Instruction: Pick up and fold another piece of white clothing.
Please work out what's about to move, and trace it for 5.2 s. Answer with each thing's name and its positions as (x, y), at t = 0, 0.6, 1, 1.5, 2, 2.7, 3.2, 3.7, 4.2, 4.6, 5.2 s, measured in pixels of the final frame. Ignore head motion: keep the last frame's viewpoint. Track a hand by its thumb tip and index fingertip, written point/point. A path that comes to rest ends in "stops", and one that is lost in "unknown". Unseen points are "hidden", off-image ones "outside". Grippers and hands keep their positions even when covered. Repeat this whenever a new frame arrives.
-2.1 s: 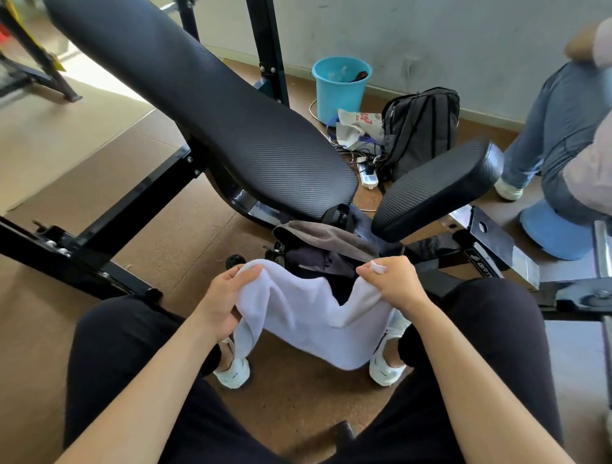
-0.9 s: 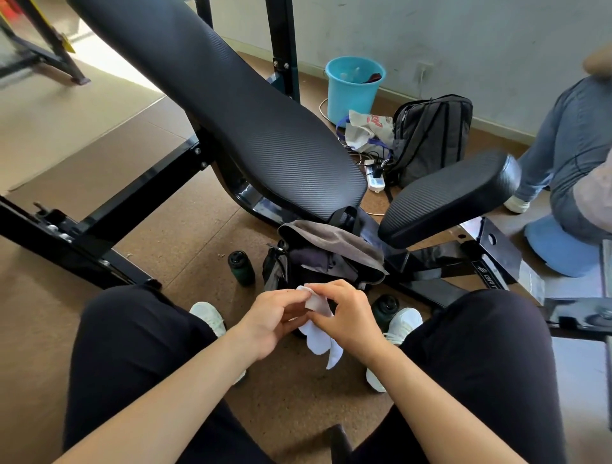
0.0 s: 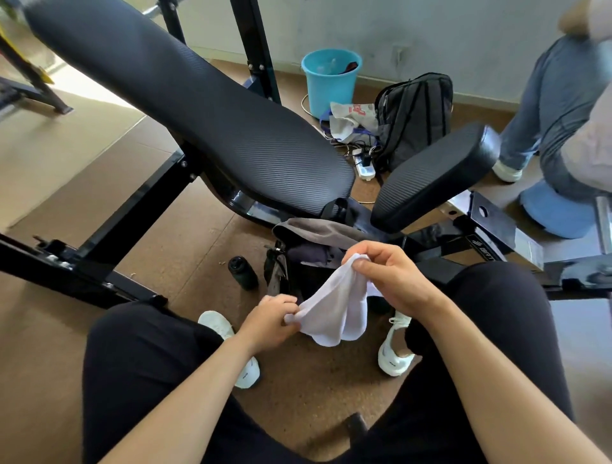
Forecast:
white cloth: (335, 306) (346, 280) (327, 288) (313, 298) (301, 294) (310, 279) (314, 303) (315, 313) (326, 303) (322, 303) (311, 316)
left hand: (297, 322)/(293, 326) (273, 286)/(284, 281) (253, 293)/(258, 282) (223, 281)/(226, 265) (218, 279)/(232, 263) (243, 256)/(242, 276) (282, 273)/(280, 286) (312, 289)/(309, 296) (284, 307)/(276, 260) (294, 290)/(300, 275) (311, 296)/(309, 282)
right hand: (351, 263)/(344, 266) (389, 238)/(378, 238) (375, 246)/(368, 247) (365, 283)/(364, 283) (362, 272)/(364, 272) (383, 244)/(384, 246) (343, 267)/(344, 276) (309, 312)/(315, 287) (330, 289)/(332, 284) (349, 285)/(350, 278) (312, 289)/(319, 294)

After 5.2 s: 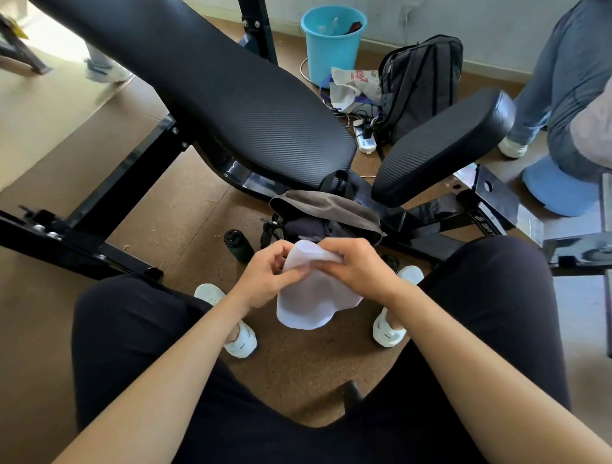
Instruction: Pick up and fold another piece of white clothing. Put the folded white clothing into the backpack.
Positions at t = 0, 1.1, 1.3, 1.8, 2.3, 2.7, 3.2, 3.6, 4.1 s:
white cloth: (311, 289) (309, 275) (313, 280) (309, 283) (310, 265) (311, 262) (321, 262) (320, 261) (318, 245)
grey and black backpack: (321, 223) (321, 223) (321, 223) (321, 223) (321, 223) (321, 223) (321, 223) (321, 223) (308, 237)
left hand: (311, 268)/(309, 255) (258, 249)/(254, 264) (290, 256)/(286, 261) (300, 255)/(311, 258) (291, 243)/(289, 258) (306, 262)/(283, 249) (325, 282)/(320, 250) (323, 267)/(308, 253) (289, 259)/(282, 262)
right hand: (312, 262)/(319, 267) (357, 236)/(365, 248) (330, 251)/(340, 262) (300, 255)/(313, 267) (329, 262)/(321, 255) (323, 245)/(325, 253) (331, 234)/(318, 256) (322, 243)/(317, 256) (319, 252)/(326, 238)

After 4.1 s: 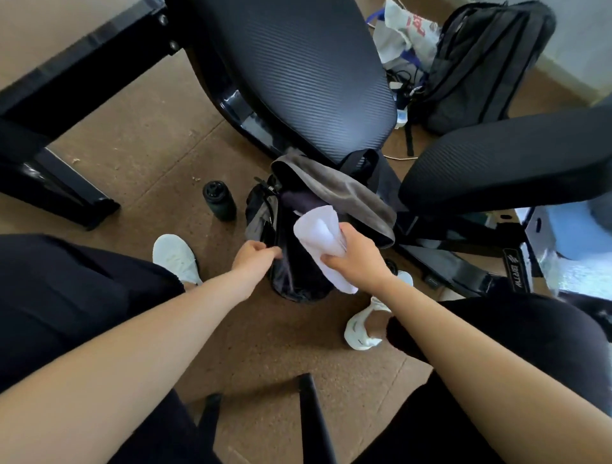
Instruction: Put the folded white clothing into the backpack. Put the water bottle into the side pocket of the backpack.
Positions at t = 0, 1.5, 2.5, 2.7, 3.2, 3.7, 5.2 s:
white cloth: (323, 244) (295, 215) hidden hidden hidden hidden hidden
grey and black backpack: (311, 225) (310, 212) (309, 218) (311, 219) (323, 215) (321, 211) (303, 205)
green water bottle with black cap: (390, 267) (390, 267) (390, 267) (390, 267) (390, 267) (373, 265) (409, 242)
left hand: (281, 248)/(271, 246) (287, 233)/(274, 232) (290, 193)/(284, 193) (297, 190)/(291, 192) (322, 176)/(319, 173) (364, 278)/(377, 264) (358, 214)/(353, 226)
right hand: (323, 254)/(334, 237) (302, 234)/(306, 205) (367, 185)/(361, 178) (372, 200)/(371, 181) (389, 263)/(403, 245) (373, 274)/(385, 258) (415, 241)/(434, 240)

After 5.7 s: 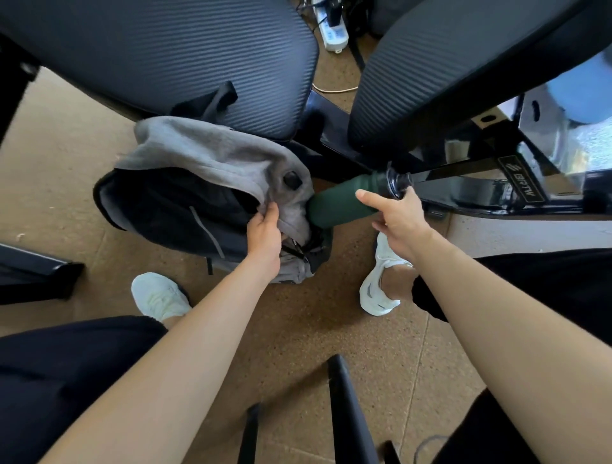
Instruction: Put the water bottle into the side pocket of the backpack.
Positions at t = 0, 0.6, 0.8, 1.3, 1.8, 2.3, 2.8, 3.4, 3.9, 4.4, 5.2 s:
grey and black backpack: (218, 199) (205, 202) (203, 203) (199, 207) (207, 208) (204, 206) (203, 205) (207, 204) (204, 202) (210, 202) (210, 199)
green water bottle with black cap: (356, 198) (327, 240) (316, 269) (342, 278) (330, 295) (332, 236) (337, 245) (329, 228) (331, 239) (297, 214) (295, 224)
left hand: (274, 203)/(281, 203) (262, 208)/(271, 208) (261, 210)/(270, 209) (251, 207)/(261, 209) (249, 210)/(258, 227) (251, 210)/(259, 227) (259, 209)/(265, 227) (261, 208)/(268, 224) (264, 210)/(265, 231) (268, 211)/(270, 233) (301, 226)/(277, 203)
right hand: (357, 190)/(379, 183) (331, 271)/(324, 237) (332, 287)/(303, 252) (361, 297)/(337, 262) (351, 310)/(329, 280) (318, 230)/(326, 217) (351, 231)/(342, 245) (310, 227)/(338, 221) (337, 225)/(338, 237) (290, 238)/(306, 210) (322, 224)/(326, 221)

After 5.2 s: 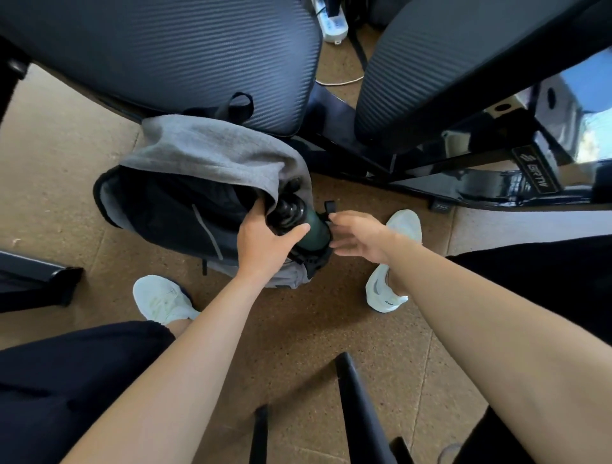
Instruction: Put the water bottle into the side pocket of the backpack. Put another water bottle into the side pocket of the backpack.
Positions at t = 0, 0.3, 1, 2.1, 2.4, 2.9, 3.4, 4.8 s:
grey and black backpack: (212, 199) (210, 199) (215, 195) (205, 199) (208, 196) (210, 197) (217, 198) (223, 212)
green water bottle with black cap: (301, 223) (294, 225) (296, 223) (321, 222) (315, 227) (317, 231) (320, 227) (314, 227)
left hand: (308, 224)/(281, 201) (299, 228)/(275, 205) (305, 224)/(274, 207) (275, 190)/(274, 227) (282, 186)/(275, 225) (292, 190)/(290, 211) (286, 192)/(287, 212) (231, 237)/(252, 227)
right hand: (328, 221)/(331, 218) (326, 242)/(324, 238) (328, 237)/(329, 232) (313, 215)/(338, 203) (312, 242)/(318, 212) (306, 245)/(316, 216) (336, 235)/(332, 200) (302, 119)/(299, 128)

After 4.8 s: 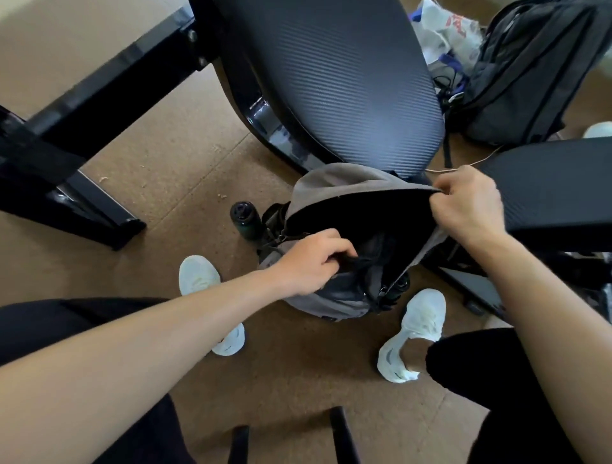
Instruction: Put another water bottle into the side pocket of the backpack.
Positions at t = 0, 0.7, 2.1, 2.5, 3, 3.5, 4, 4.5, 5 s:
grey and black backpack: (349, 241) (339, 236) (328, 252) (339, 254) (350, 266) (348, 270) (342, 269) stops
green water bottle with black cap: (247, 220) (245, 212) (261, 185) (290, 181) (306, 210) (304, 233) (279, 230) (282, 234) (280, 242)
left hand: (331, 261)/(352, 260) (239, 220)/(248, 206) (277, 169)/(269, 154) (268, 205)/(267, 206) (292, 225)/(279, 228) (267, 241)/(266, 245) (262, 250)/(261, 251) (253, 252)/(256, 247) (255, 251)/(261, 247)
right hand: (440, 199)/(432, 204) (313, 227)/(310, 219) (257, 193)/(262, 147) (298, 202)/(300, 159) (313, 222)/(328, 179) (315, 236)/(336, 208) (285, 231)/(296, 200) (292, 230)/(304, 210) (308, 250)/(304, 226)

